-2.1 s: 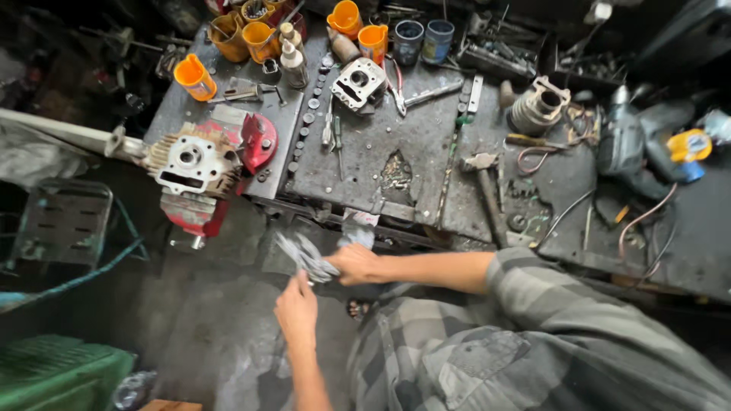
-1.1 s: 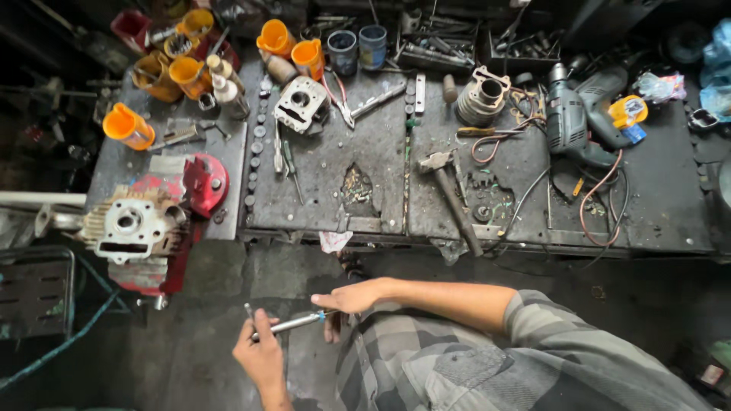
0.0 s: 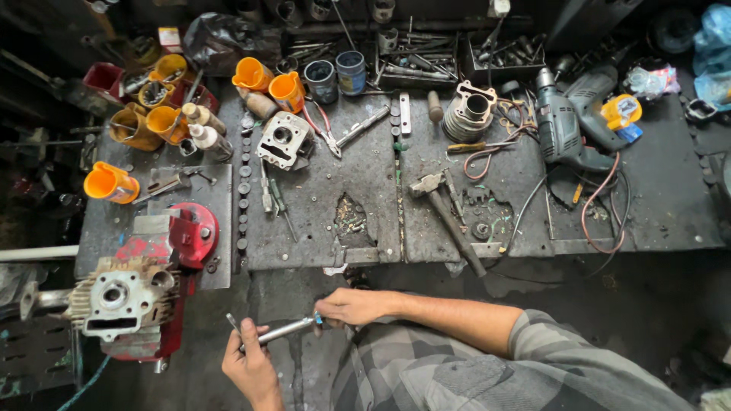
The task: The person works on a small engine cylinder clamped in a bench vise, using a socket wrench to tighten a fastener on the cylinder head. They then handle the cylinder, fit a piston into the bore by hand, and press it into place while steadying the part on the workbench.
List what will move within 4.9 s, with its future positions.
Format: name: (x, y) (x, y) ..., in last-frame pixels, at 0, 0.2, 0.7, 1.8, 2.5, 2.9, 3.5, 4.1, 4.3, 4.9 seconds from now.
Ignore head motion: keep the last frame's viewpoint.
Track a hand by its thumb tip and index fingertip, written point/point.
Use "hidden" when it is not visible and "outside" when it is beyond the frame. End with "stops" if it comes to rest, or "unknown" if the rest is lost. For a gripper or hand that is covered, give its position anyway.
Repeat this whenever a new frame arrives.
steel T-handle wrench: (283, 331) (284, 321) (284, 306) (303, 255) (302, 238) (287, 252) (277, 271) (273, 379) (272, 395) (267, 392)
small blue-banded tool head: (319, 321) (317, 308) (329, 287) hidden hidden hidden hidden hidden hidden hidden
small silver tool head: hidden hidden hidden hidden hidden hidden (323, 191) (303, 334) (299, 356) (294, 357)
left hand: (245, 322)/(264, 330) (245, 313)/(264, 322) (245, 298)/(261, 304) (296, 261)/(295, 246) (294, 242)/(298, 233) (281, 260)/(285, 247) (288, 272)/(275, 253) (282, 390)/(272, 369) (282, 405)/(270, 385) (277, 400)/(265, 379)
right hand: (320, 327)/(313, 315) (321, 319)/(315, 301) (324, 302)/(320, 279) (403, 91)/(404, 79) (411, 85)/(396, 84) (399, 77)/(399, 63) (322, 201)/(313, 181) (293, 297)/(304, 337) (296, 312)/(315, 343) (302, 318)/(308, 341)

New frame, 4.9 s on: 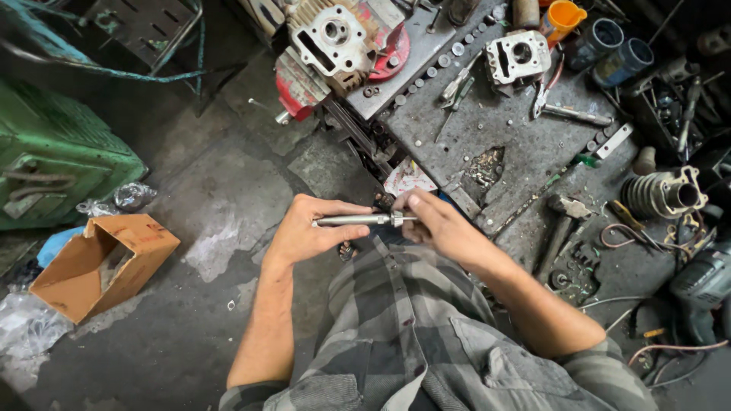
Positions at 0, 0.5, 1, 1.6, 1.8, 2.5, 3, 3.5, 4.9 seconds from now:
steel T-handle wrench: (355, 219) (367, 193) (411, 126) (398, 61) (392, 63) (369, 72) (388, 77) (358, 42) (368, 61)
small silver tool head: (396, 218) (407, 192) (426, 71) (374, 46) (372, 56) (353, 57) (362, 69) (333, 31) (343, 48)
left hand: (365, 232)/(367, 210) (377, 202)/(379, 182) (421, 154)/(407, 96) (330, 101)/(321, 71) (281, 82)/(276, 71) (333, 59)/(335, 53) (332, 55)/(331, 44) (366, 74)/(359, 94) (382, 88)/(371, 111)
right hand: (424, 200)/(410, 219) (421, 174)/(434, 232) (405, 169)/(398, 96) (399, 87)/(388, 47) (407, 79)/(391, 52) (386, 83)/(373, 66) (388, 68)/(388, 64) (423, 34)/outside (409, 23)/outside

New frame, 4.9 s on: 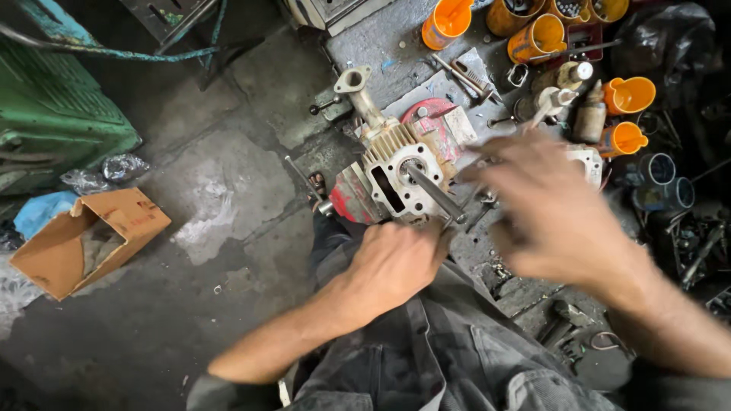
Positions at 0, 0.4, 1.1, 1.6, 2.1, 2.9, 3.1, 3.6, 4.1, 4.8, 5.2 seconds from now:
steel T-handle wrench: (435, 193) (433, 200) (470, 204) (426, 190) (451, 212) (425, 200) (453, 223) (429, 192) (461, 228) (423, 192) (477, 225)
small silver tool head: (411, 170) (421, 181) (420, 181) (419, 182) (419, 182) (418, 183) (417, 180) (413, 173) (413, 175) (414, 176) (474, 200)
left hand: (448, 238)/(427, 243) (387, 264)/(370, 219) (490, 207)/(423, 200) (415, 296)/(427, 264) (618, 210)/(577, 202) (434, 232)/(467, 210) (570, 208)/(567, 204) (414, 272)/(386, 269) (576, 186)/(592, 133) (415, 250)/(398, 245) (548, 163)/(570, 126)
right hand: (504, 218)/(483, 162) (452, 235)/(426, 198) (551, 192)/(576, 143) (449, 251)/(418, 204) (471, 207)/(452, 193) (431, 242)/(417, 204) (434, 218)/(426, 217) (469, 241)/(443, 195) (446, 200)/(436, 207) (444, 234)/(427, 201) (433, 206)/(442, 187)

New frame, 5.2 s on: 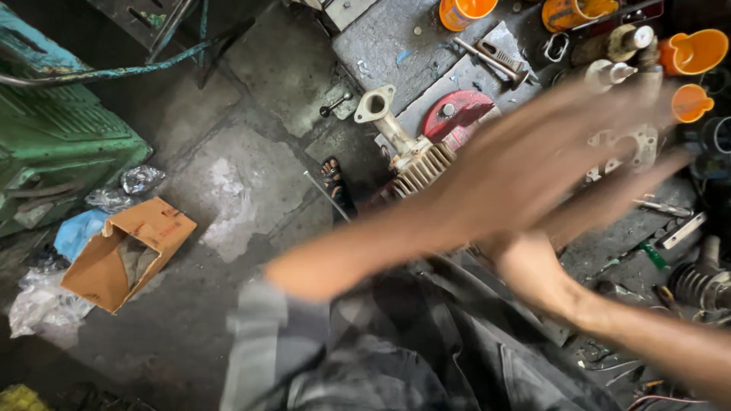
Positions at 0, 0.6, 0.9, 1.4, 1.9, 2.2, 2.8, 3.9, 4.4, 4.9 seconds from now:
steel T-handle wrench: (520, 241) (655, 314) (642, 277) (599, 257) (486, 254) (489, 234) (518, 182) (461, 223) (498, 237) (460, 210)
small silver tool head: (519, 215) (667, 260) (671, 249) (564, 240) (468, 233) (473, 214) (482, 188) hidden hidden (448, 193)
right hand: (472, 225)/(478, 197) (653, 367)/(618, 344) (646, 296)/(613, 279) (593, 274)/(582, 278) (494, 269)/(495, 244) (499, 259)/(493, 233) (531, 207)/(519, 178) (465, 243)/(448, 208) (583, 240)/(623, 172) (478, 263)/(441, 202)

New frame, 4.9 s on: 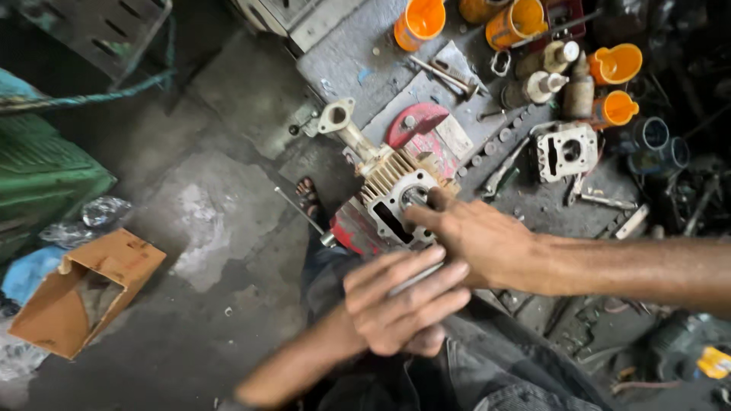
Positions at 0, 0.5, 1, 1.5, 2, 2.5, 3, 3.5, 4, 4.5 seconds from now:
steel T-handle wrench: (425, 211) (444, 223) (423, 222) (448, 227) (423, 217) (457, 240) (583, 296) (546, 305) (507, 325) (491, 326)
small silver tool head: (413, 198) (413, 199) (413, 200) (412, 200) (411, 199) (482, 216) (577, 238) hidden hidden hidden
left hand: (459, 308)/(475, 258) (591, 176)/(541, 170) (429, 326)/(428, 282) (606, 217)/(596, 198) (425, 296)/(402, 281) (602, 228)/(575, 219) (396, 50)/(406, 56) (227, 289)/(228, 286) (221, 231)/(219, 229) (216, 254)/(213, 244)
right hand: (446, 261)/(408, 206) (524, 240)/(524, 195) (449, 264)/(410, 210) (472, 237)/(456, 206) (447, 261)/(413, 218) (462, 232)/(448, 214) (563, 352)/(558, 313) (545, 293)/(539, 293) (496, 308)/(488, 312) (479, 316)/(486, 308)

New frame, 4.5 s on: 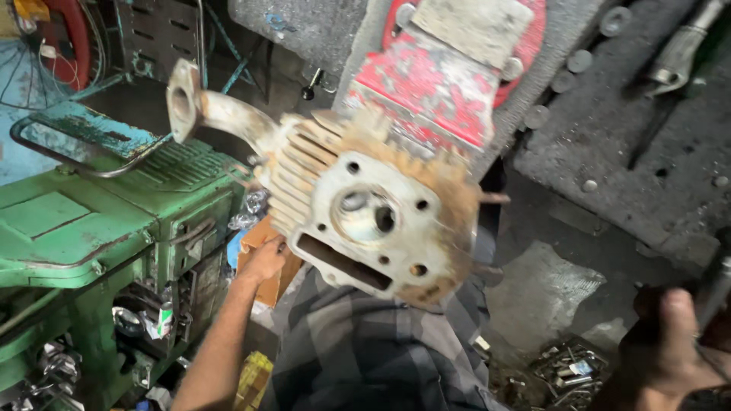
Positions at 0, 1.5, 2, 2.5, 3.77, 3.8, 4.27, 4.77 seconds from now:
steel T-handle wrench: (708, 325) (479, 195) (460, 208) (435, 226) (453, 193) (445, 195) (525, 247) (465, 216)
small silver tool head: hidden (422, 172) (387, 188) (340, 209) (399, 174) (393, 177) (388, 180) (382, 184)
left hand: (298, 240)/(298, 228) (298, 283)/(324, 282) unknown
right hand: (675, 307)/(696, 290) (548, 270)/(450, 198) (439, 287)/(419, 169) unknown

